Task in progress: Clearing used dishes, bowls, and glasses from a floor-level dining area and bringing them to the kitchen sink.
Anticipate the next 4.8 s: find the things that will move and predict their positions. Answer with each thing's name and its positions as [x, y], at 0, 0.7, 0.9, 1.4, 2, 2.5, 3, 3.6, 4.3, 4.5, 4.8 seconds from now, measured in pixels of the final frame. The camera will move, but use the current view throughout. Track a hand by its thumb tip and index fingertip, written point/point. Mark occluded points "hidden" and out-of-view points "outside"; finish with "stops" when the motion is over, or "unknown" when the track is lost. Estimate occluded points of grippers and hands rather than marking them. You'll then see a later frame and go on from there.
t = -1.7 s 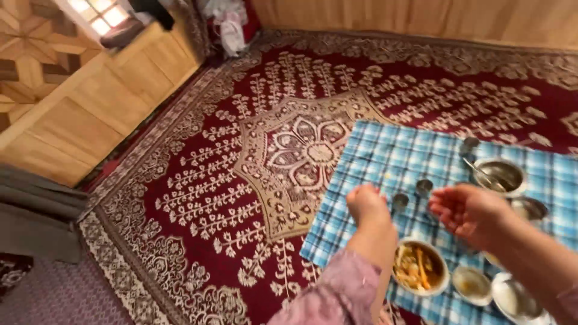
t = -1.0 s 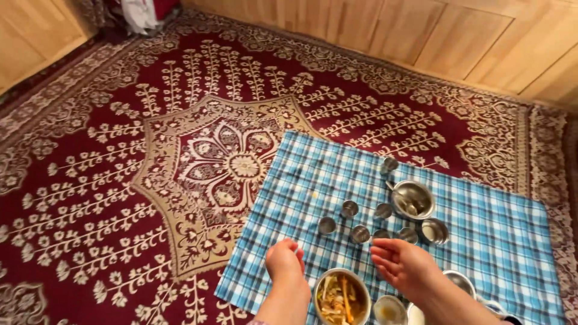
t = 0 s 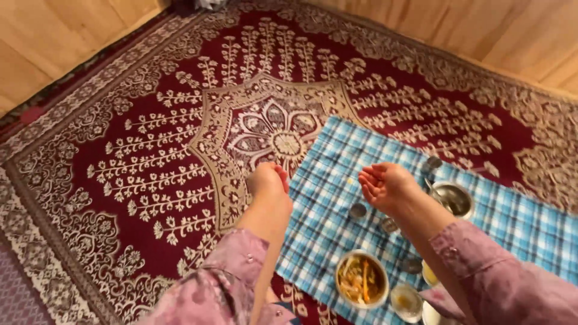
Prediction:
left hand: [273, 166]/[275, 168] [170, 40]/[171, 38] [201, 8]/[202, 7] outside outside outside outside outside [561, 220]/[555, 223] [516, 224]/[512, 224] [493, 212]/[491, 214]
right hand: [376, 167]/[363, 170] [234, 43]/[225, 45] [259, 9]/[251, 11] outside outside outside outside outside [532, 206]/[532, 208] [489, 211]/[482, 212] [458, 196]/[448, 204]

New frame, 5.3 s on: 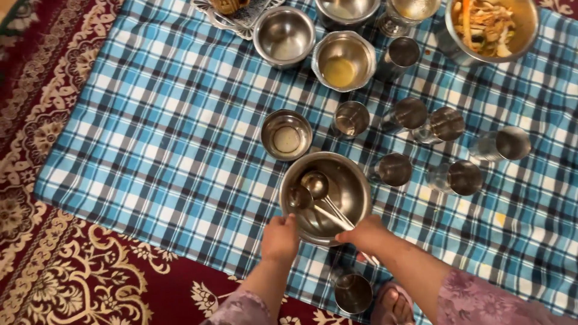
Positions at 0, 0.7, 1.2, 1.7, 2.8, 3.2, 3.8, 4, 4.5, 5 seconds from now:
large steel pot: [325, 199] [235, 214] [174, 199] [198, 192] [328, 89] hidden hidden hidden hidden hidden
pair of steel ladles: [327, 208] [257, 210] [297, 150] [295, 156] hidden hidden hidden hidden hidden hidden
left hand: [290, 216]/[286, 221] [208, 252]/[216, 257] [163, 242]/[184, 249] [185, 235]/[203, 247] [184, 167]/[226, 179] unknown
right hand: [337, 234]/[348, 229] [296, 232]/[299, 236] [319, 181]/[317, 180] [321, 184]/[320, 185] outside/[496, 11] unknown

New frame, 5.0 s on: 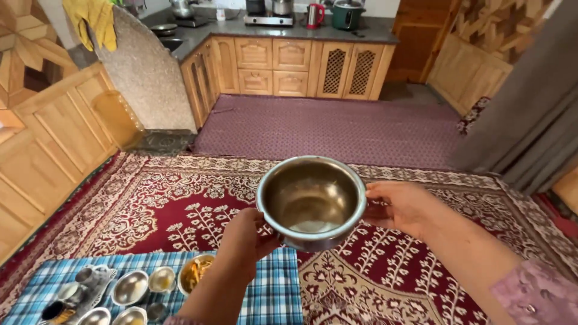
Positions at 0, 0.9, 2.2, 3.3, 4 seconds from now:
large steel pot: [311, 201] [252, 68] [223, 12] [179, 13] [162, 12]
left hand: [258, 212]/[272, 213] [230, 71]/[235, 72] [211, 11]/[212, 12] [175, 15]/[176, 15] [159, 11]/[159, 13]
right hand: [368, 192]/[360, 191] [279, 64]/[276, 66] [237, 10]/[235, 11] [186, 12]/[185, 14] [168, 10]/[167, 12]

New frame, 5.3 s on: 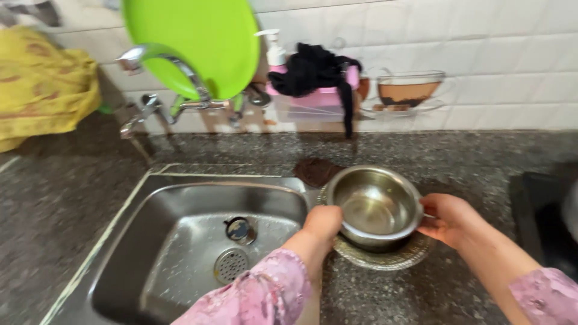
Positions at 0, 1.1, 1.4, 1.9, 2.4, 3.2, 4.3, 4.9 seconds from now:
left hand: [338, 214]/[340, 219] outside outside unknown
right hand: [426, 200]/[418, 202] outside outside outside outside outside outside outside

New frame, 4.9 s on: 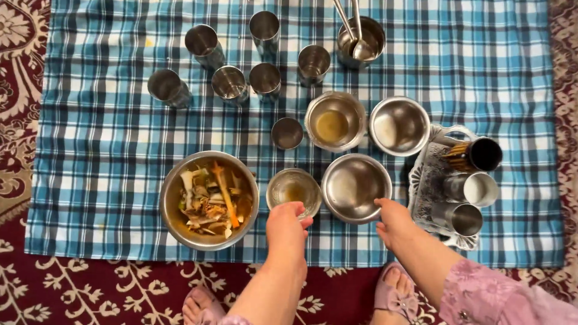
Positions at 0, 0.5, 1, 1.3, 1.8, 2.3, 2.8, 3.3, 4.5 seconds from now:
wide round steel bowl: [356, 188] [352, 178] [335, 219] [239, 232] [175, 242] [193, 225] [173, 205] [170, 172] [81, 206]
steel bowl with scalloped rim: [335, 121] [335, 121] [335, 121] [335, 121] [335, 121] [335, 121] [335, 121] [335, 121] [325, 111]
left hand: [293, 206]/[298, 201] [300, 208]/[306, 206] [264, 212]/[267, 221] [187, 217]/[205, 219] [135, 182]/[138, 201] [165, 166]/[162, 183] [150, 223]/[153, 240] [156, 212]/[167, 217] [80, 251]/[98, 253]
right hand: [378, 198]/[377, 206] [379, 193]/[382, 197] [374, 243]/[376, 250] [293, 238]/[289, 249] [217, 234]/[204, 248] [196, 241]/[191, 247] [234, 210]/[238, 210] [353, 149]/[353, 157] [354, 132]/[362, 134]

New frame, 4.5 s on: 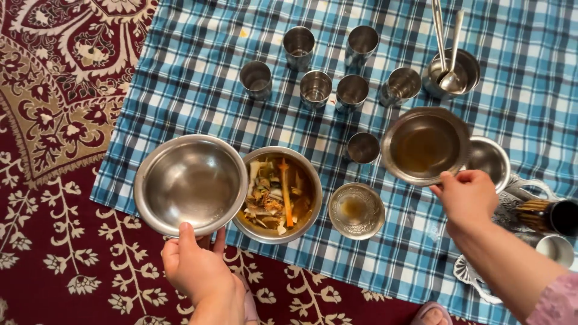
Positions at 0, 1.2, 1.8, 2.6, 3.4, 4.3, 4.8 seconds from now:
wide round steel bowl: [191, 185] [146, 212] [284, 198] [320, 173] [329, 172] [138, 200] [126, 216]
steel bowl with scalloped rim: [425, 145] [275, 176] [378, 151] [432, 219] [419, 215] stops
small round steel bowl: [487, 162] [487, 162] [487, 162] [487, 162] [487, 158] [263, 178] [246, 179]
left hand: [179, 227]/[192, 233] [134, 255]/[149, 260] [255, 227]/[267, 232] [298, 202]/[305, 216] [311, 200]/[318, 213] [132, 238]/[147, 241] [120, 256]/[140, 260]
right hand: [445, 172]/[451, 175] [319, 197]/[323, 194] [412, 178]/[416, 182] [450, 243]/[450, 245] [492, 184]/[489, 182] [305, 194]/[307, 193] [293, 196]/[298, 193]

